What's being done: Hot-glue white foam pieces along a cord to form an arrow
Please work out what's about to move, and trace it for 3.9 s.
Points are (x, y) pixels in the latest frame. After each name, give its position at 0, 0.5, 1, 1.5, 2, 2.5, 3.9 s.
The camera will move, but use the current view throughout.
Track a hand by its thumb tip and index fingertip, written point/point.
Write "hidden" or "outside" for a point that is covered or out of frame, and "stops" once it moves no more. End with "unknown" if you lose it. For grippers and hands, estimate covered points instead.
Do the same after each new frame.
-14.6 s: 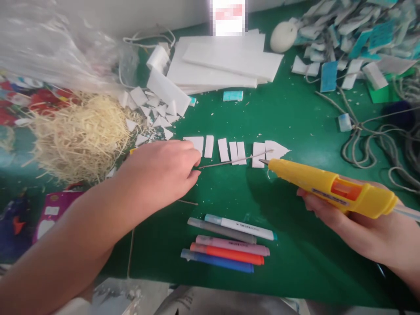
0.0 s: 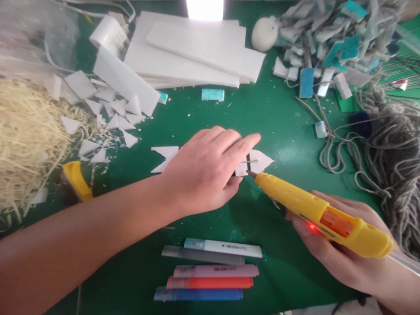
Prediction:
yellow hot glue gun: hidden hidden (298, 207) (300, 221) (295, 227) stops
left hand: (235, 167)/(255, 139) (215, 176)/(238, 136) (211, 174)/(236, 141) (228, 147)/(266, 136) (231, 155)/(269, 147) (177, 144)/(207, 141) (210, 184)/(239, 152)

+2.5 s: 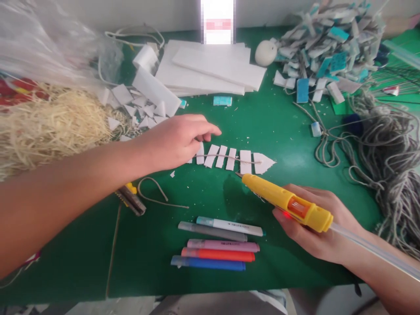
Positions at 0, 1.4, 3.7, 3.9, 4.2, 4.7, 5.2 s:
narrow white foam strip: (231, 159) (231, 159) (229, 173) (229, 173) (229, 173) (231, 165) (231, 165)
left hand: (193, 138)/(216, 137) (218, 171)/(242, 145) (226, 176)/(243, 154) (227, 176)/(244, 152) (226, 178)/(244, 150) (229, 172)/(246, 142) (225, 163)/(260, 146)

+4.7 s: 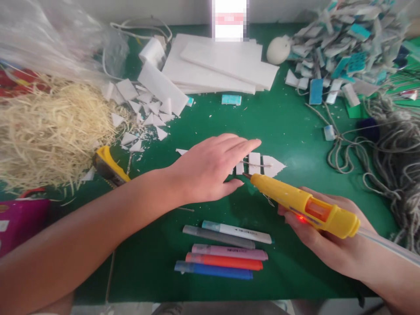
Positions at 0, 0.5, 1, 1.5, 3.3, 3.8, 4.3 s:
left hand: (238, 174)/(258, 144) (235, 166)/(272, 149) (237, 163)/(277, 154) (234, 177)/(254, 147) (237, 180)/(241, 160) (235, 179)/(238, 163) (235, 179)/(238, 165)

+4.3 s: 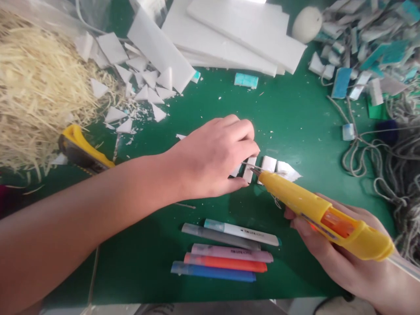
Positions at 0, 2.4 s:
left hand: (244, 176)/(249, 159) (250, 167)/(281, 146)

